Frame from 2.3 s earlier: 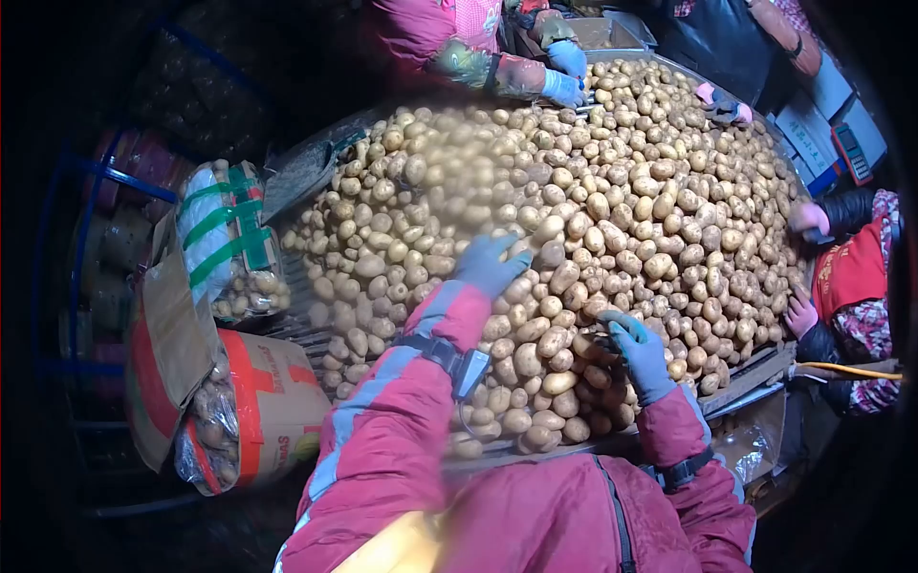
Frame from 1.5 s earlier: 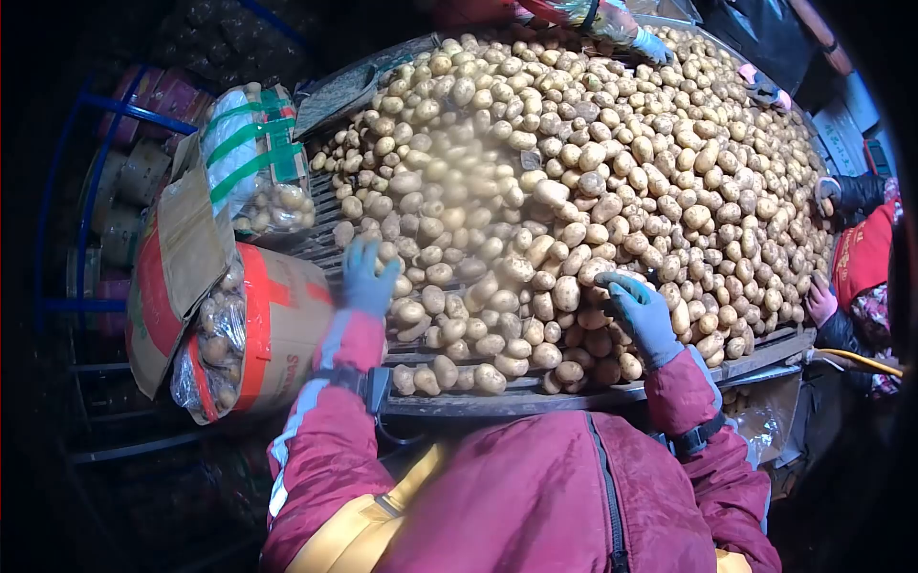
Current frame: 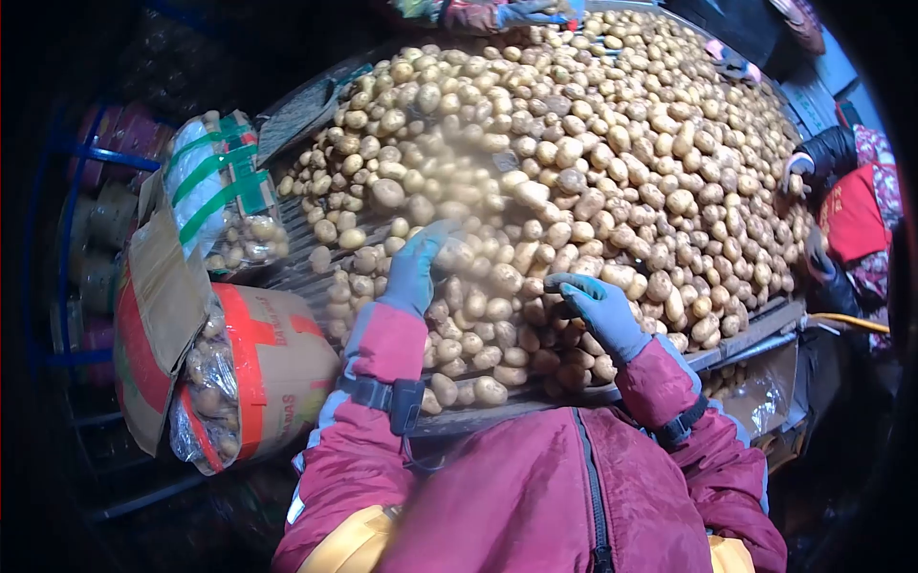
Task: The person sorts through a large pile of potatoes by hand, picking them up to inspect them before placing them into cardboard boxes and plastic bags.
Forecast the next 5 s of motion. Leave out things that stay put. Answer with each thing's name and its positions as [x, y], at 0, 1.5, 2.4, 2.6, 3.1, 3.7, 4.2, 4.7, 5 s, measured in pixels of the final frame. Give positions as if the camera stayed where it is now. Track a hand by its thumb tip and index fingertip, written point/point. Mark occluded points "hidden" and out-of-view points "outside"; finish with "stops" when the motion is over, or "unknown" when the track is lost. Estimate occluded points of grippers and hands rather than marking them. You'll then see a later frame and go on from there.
large pinkish oval potato: hidden hidden [388, 184] [399, 206] [444, 252] [538, 297] [624, 376] [637, 376] [647, 386]
left hand: [440, 234]/[453, 224] [471, 256]/[475, 252] [402, 183]/[379, 170] [415, 206]/[395, 194] [426, 226]/[461, 224] [554, 277]/[567, 269] [525, 305]/[528, 277] [578, 310]/[570, 271] [556, 278]/[558, 255]
right hand: [566, 294]/[553, 283] [751, 342]/[742, 333] [615, 283]/[602, 279] [600, 283]/[586, 280] [598, 300]/[582, 296] [612, 322]/[584, 320] [616, 362]/[608, 359] [659, 338]/[625, 341] [663, 340]/[630, 350]

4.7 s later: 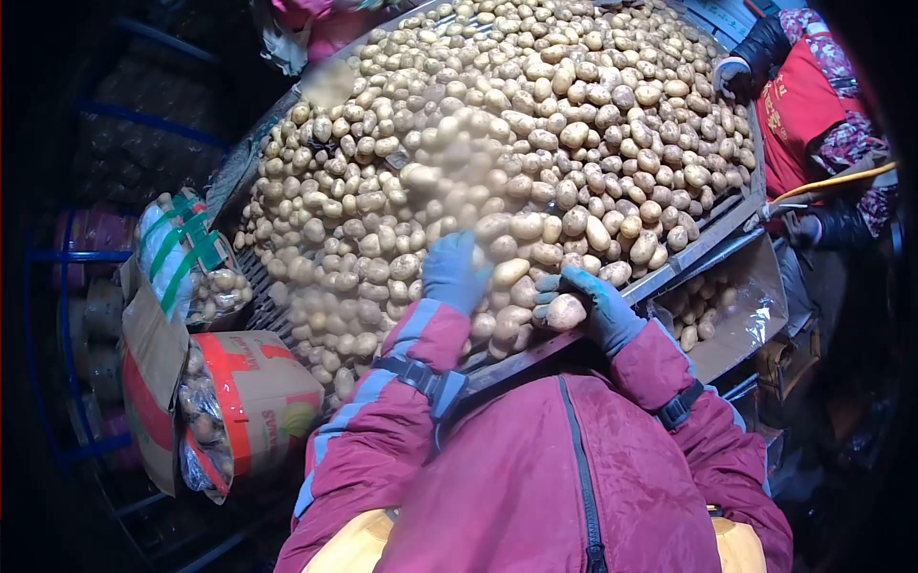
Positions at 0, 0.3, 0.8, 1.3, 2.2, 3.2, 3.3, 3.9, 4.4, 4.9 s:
large pinkish oval potato: [565, 312] [574, 318] [571, 331] [561, 305] [576, 303] [708, 387] [710, 388] [717, 392] [719, 389] [726, 375]
round brown potato: hidden [456, 247] [543, 304] [541, 271] [557, 262] [717, 354] [719, 355] [728, 359] [731, 356] [738, 343]
large oblong yellow potato: hidden hidden hidden hidden [491, 243] [703, 316] [708, 318] [722, 315] [736, 324] [734, 330]
left hand: [490, 267]/[471, 233] [451, 242]/[455, 222] [460, 254]/[463, 246] [445, 250]/[436, 221] [491, 242]/[506, 220] [715, 301]/[714, 296] [715, 312]/[718, 301] [733, 302]/[733, 299] [748, 312]/[747, 312] [736, 313]/[733, 303]
right hand: [573, 267]/[542, 281] [572, 267]/[544, 287] [549, 275]/[529, 285] [559, 251]/[535, 260] [581, 239]/[551, 254] [739, 350]/[709, 350] [742, 352]/[712, 349] [750, 356]/[725, 349] [750, 356]/[728, 348] [757, 346]/[738, 335]

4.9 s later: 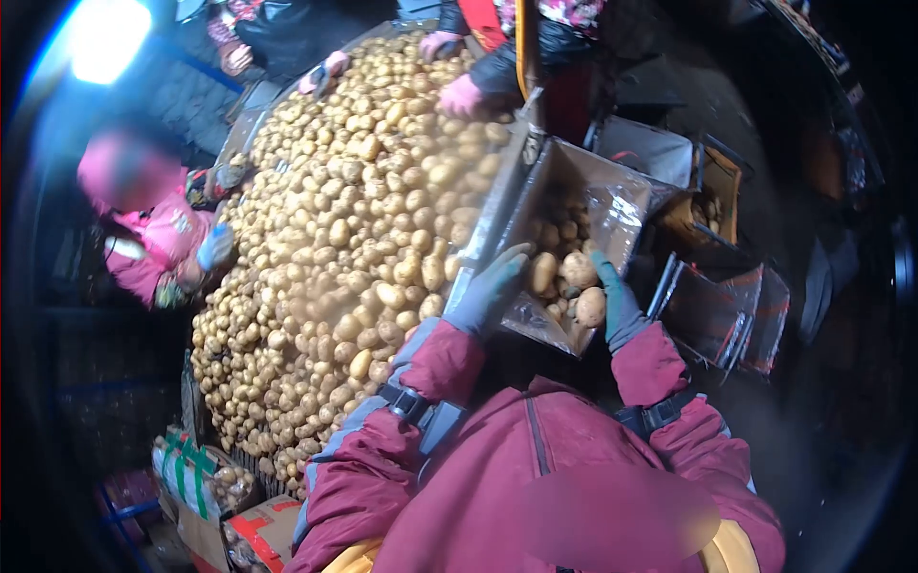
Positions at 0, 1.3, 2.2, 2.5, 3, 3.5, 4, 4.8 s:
left hand: [519, 261]/[528, 248] [263, 334]/[275, 325] [250, 314]/[236, 322] [246, 280]/[234, 285] [268, 242]/[260, 240] [263, 306]/[246, 298] [226, 337]/[215, 354] [238, 312]/[232, 309]
right hand: [598, 254]/[577, 261] [473, 233]/[472, 234] [483, 220]/[482, 253] [482, 219]/[485, 250] [478, 221]/[482, 250] [478, 221]/[484, 250] [485, 220]/[490, 245] [483, 220]/[490, 245]

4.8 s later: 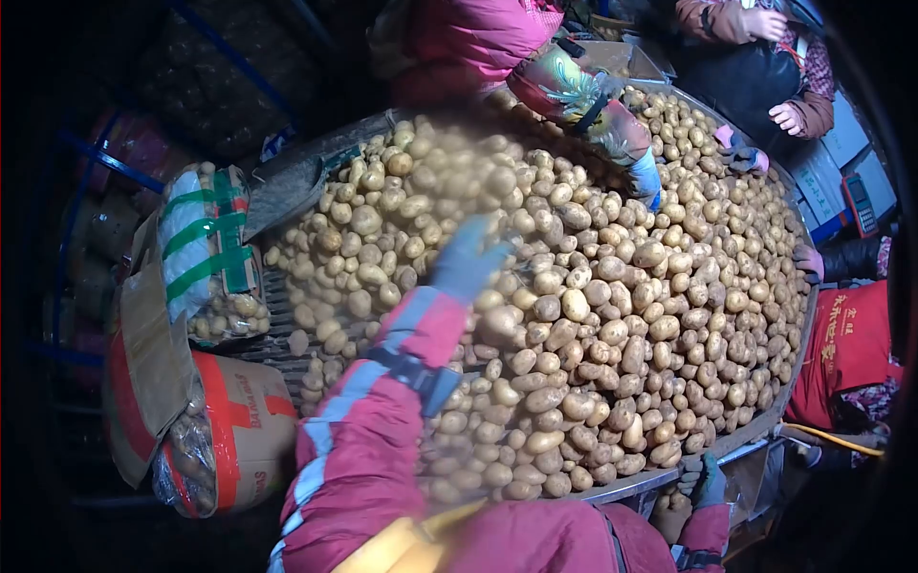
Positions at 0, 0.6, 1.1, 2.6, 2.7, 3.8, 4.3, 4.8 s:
round tan potato: hidden hidden [392, 306] [568, 498] [577, 504] outside outside hidden
pale blemished potato: hidden hidden hidden [517, 422] [562, 454] hidden hidden hidden
left hand: [507, 247]/[492, 221] [394, 230]/[375, 219] [407, 309]/[392, 297] [520, 397]/[538, 401] [562, 439]/[573, 429] [617, 457]/[655, 440] [619, 459]/[656, 443] [629, 469]/[656, 443]
right hand: [711, 452]/[694, 467] [704, 438]/[681, 455] [666, 437]/[638, 455] [576, 456]/[540, 455] [588, 463]/[556, 461] outside outside [731, 541]/[722, 528]

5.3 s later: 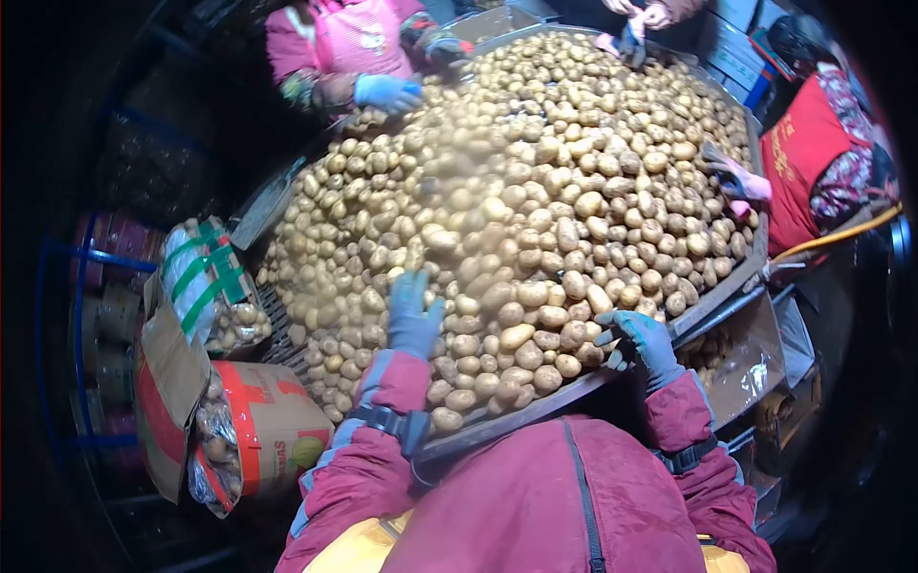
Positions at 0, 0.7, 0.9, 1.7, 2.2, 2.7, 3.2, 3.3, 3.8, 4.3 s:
small round yellow potato: hidden hidden hidden hidden [495, 363] [508, 362] [520, 376] [522, 378] [598, 392] [690, 411]
small brownish potato: hidden hidden hidden hidden hidden hidden hidden hidden [569, 355] [693, 369]
left hand: [440, 302]/[424, 273] [450, 354]/[442, 337] [390, 334]/[369, 314] [386, 290]/[384, 293] [393, 338]/[381, 315] [368, 359]/[360, 337] [417, 348]/[412, 341] [447, 353]/[441, 345] [541, 351]/[539, 315] [547, 319]/[545, 282]
right hand: [623, 314]/[605, 321] [506, 314]/[497, 325] [502, 321]/[493, 330] [506, 329]/[494, 336] [474, 338]/[462, 354] [489, 335]/[478, 344] [501, 366]/[484, 357] [501, 352]/[489, 356] [584, 361]/[560, 355] [703, 373]/[681, 371]

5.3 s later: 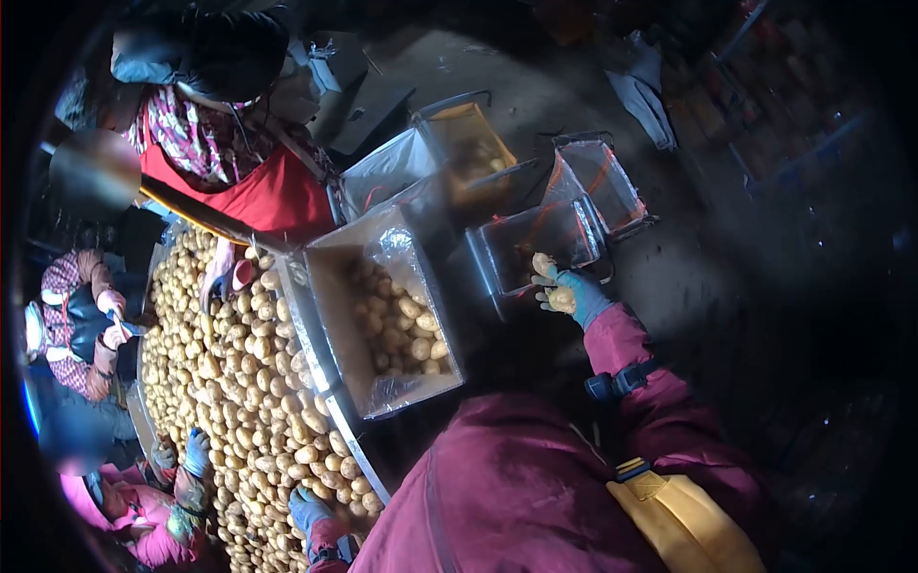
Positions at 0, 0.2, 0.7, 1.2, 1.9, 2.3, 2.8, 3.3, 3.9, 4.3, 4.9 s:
small round yellow potato: [562, 299] [581, 295] [585, 299] [549, 263] [316, 413] [400, 314] hidden hidden hidden hidden hidden
small brownish potato: [544, 265] [568, 257] [575, 264] hidden hidden hidden hidden hidden hidden hidden hidden
left hand: [303, 487]/[296, 491] [303, 487]/[296, 491] [302, 486]/[296, 490] [300, 488]/[295, 489] [304, 491]/[295, 491] [306, 490]/[295, 491] [308, 489]/[296, 489] [354, 541]/[322, 547] [303, 516]/[275, 521] [285, 529]/[269, 527] [352, 566]/[332, 562]
right hand: [548, 262]/[539, 263] [581, 255]/[560, 259] [591, 257]/[566, 265] [547, 221]/[518, 238] [298, 412]/[293, 415] [375, 287]/[373, 302] [336, 350]/[337, 373] [333, 502]/[350, 506] [307, 513]/[314, 512] [312, 516]/[326, 518] [300, 522]/[292, 512]

